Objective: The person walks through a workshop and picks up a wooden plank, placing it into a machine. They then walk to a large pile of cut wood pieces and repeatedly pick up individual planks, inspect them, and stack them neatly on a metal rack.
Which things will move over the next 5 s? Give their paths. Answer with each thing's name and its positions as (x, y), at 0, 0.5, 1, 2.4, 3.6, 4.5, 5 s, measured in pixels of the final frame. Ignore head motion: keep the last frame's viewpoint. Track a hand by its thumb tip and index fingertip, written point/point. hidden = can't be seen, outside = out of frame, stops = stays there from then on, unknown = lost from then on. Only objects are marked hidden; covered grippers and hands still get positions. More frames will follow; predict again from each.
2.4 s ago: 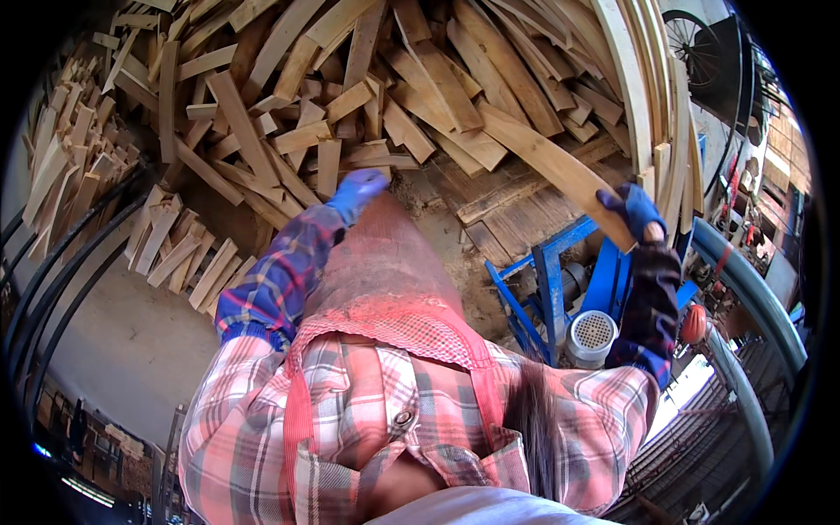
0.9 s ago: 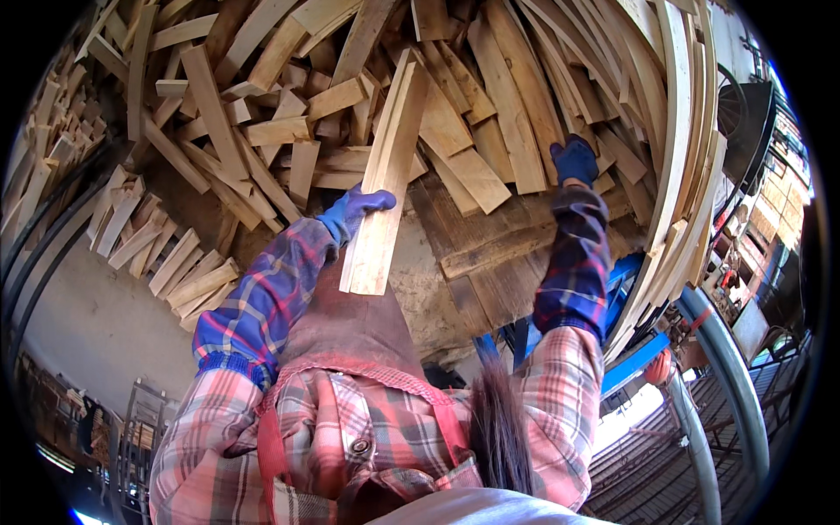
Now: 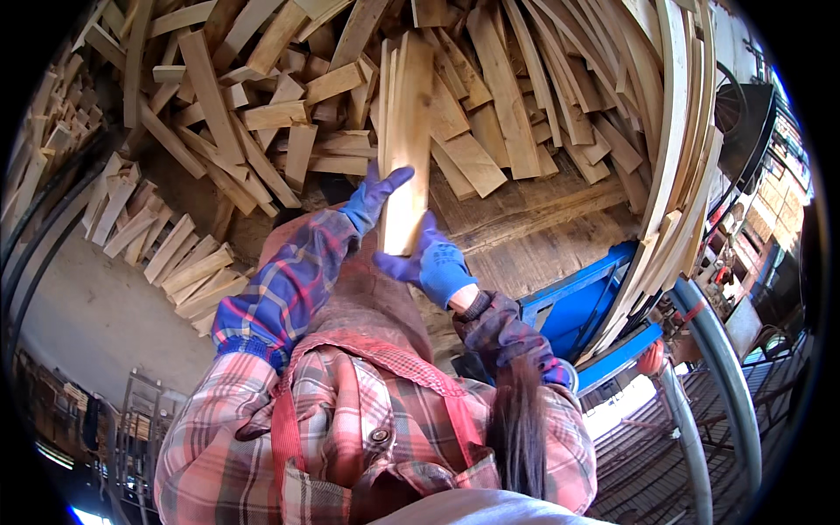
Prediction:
long pale wooden plank: (392, 144) (379, 142) (376, 133) (343, 186) hidden hidden hidden
golden-brown wooden plank: (411, 142) (395, 139) (392, 119) (338, 218) hidden hidden hidden
wide pale wooden plank: (505, 94) (507, 116) (415, 135) (360, 223) hidden hidden hidden
short tan wooden plank: (442, 102) (442, 102) (442, 102) hidden hidden (420, 87) (293, 240)
left hand: (400, 174)/(390, 156) (394, 169)/(391, 152) (396, 164)/(378, 151) (367, 197)/(363, 197) (172, 185)/(184, 172) (360, 181)/(361, 176) (299, 237)/(319, 240)
right hand: (400, 238)/(438, 203) (516, 157)/(526, 151) (510, 120)/(527, 111) (342, 249)/(350, 216) (347, 176)/(359, 167) (433, 157)/(465, 113) (425, 204)/(434, 182)

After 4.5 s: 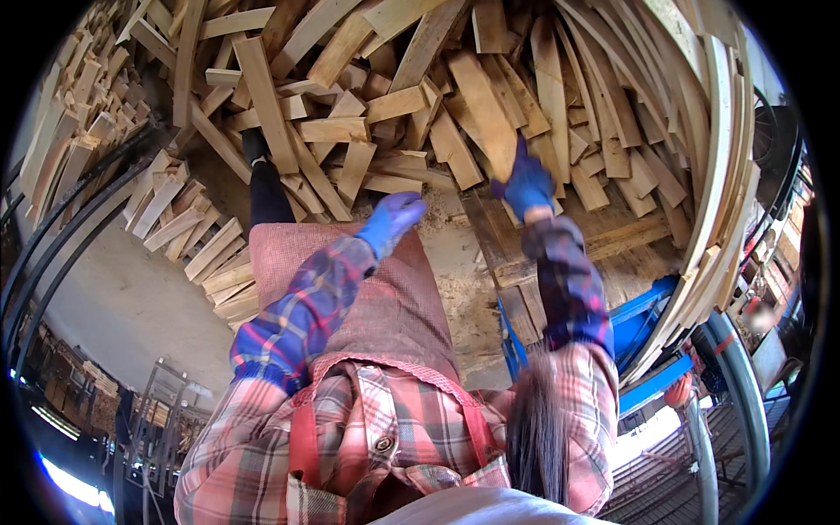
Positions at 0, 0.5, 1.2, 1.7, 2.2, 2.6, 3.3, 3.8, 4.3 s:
short tan wooden plank: (484, 114) (366, 254) hidden hidden hidden hidden hidden hidden hidden
light wooden plank: (513, 177) (513, 177) (491, 146) (450, 218) (423, 189) (435, 186) (434, 195) (423, 186) (415, 188)
tan wooden plank: hidden hidden (488, 92) (488, 92) (493, 79) (443, 171) (441, 199) (431, 189) (419, 189)
brown wooden plank: hidden hidden (513, 98) (513, 98) (513, 98) (513, 98) (456, 155) (450, 169) (440, 168)
yellowish wooden plank: hidden hidden (519, 158) (519, 158) (519, 158) (519, 158) (519, 158) (528, 128) (528, 165)
left hand: (424, 203)/(423, 198) (365, 255)/(382, 259) (383, 182)/(395, 176) (473, 248)/(474, 234) (433, 222)/(431, 199) (450, 209)/(454, 197) (442, 199)/(453, 198) (436, 196)/(433, 180) (435, 194)/(435, 179)
right hand: (494, 184)/(525, 142) (487, 230)/(496, 209) (524, 206)/(541, 165) (473, 259)/(474, 250) (513, 118)/(510, 91) (451, 217)/(469, 184) (445, 229)/(482, 197) (498, 170)/(520, 148) (547, 250)/(564, 200)

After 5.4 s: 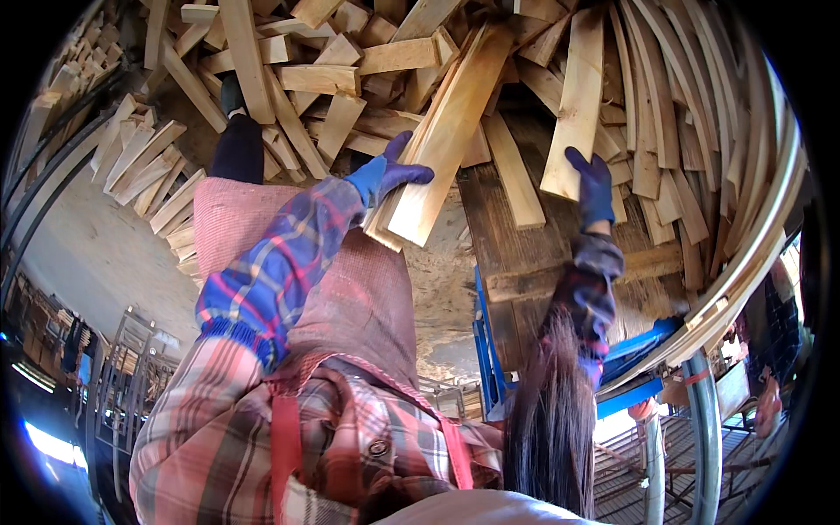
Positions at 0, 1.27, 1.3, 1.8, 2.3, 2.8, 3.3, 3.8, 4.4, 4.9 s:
light wooden plank: (415, 147) (237, 211) (214, 213) hidden hidden hidden hidden hidden hidden hidden
tan wooden plank: (423, 150) (198, 281) (176, 281) hidden hidden hidden hidden hidden hidden hidden
brown wooden plank: (434, 138) (229, 246) (205, 245) hidden hidden hidden hidden hidden hidden hidden
yellowish wooden plank: (450, 135) (193, 311) (169, 309) hidden hidden hidden hidden hidden hidden hidden
pale knotted wooden plank: (579, 105) (201, 307) (172, 302) hidden hidden hidden hidden hidden hidden hidden
dark-streaked wooden plank: hidden hidden hidden hidden hidden hidden (460, 113) (456, 108) (493, 150) (330, 204)
left hand: (431, 176)/(409, 136) (246, 237)/(260, 190) (220, 239)/(232, 189) unknown
right hand: (567, 149)/(568, 148) (246, 248)/(277, 200) (228, 244)/(247, 198) unknown

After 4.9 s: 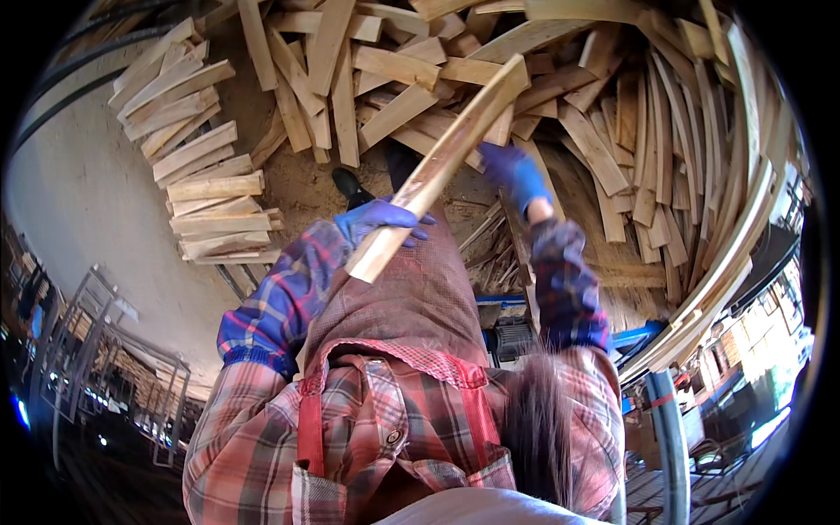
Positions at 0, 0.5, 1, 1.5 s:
dark-streaked wooden plank: (440, 164) (385, 143) (337, 169) (344, 230)
broad pale wooden plank: hidden (522, 53) (538, 96) (387, 203)
left hand: (414, 218)/(426, 210) (385, 212)/(397, 209) (340, 226)/(363, 223) (358, 228)/(381, 228)
right hand: (483, 147)/(478, 155) (533, 35)/(532, 41) (559, 63)/(555, 71) (407, 150)/(398, 151)

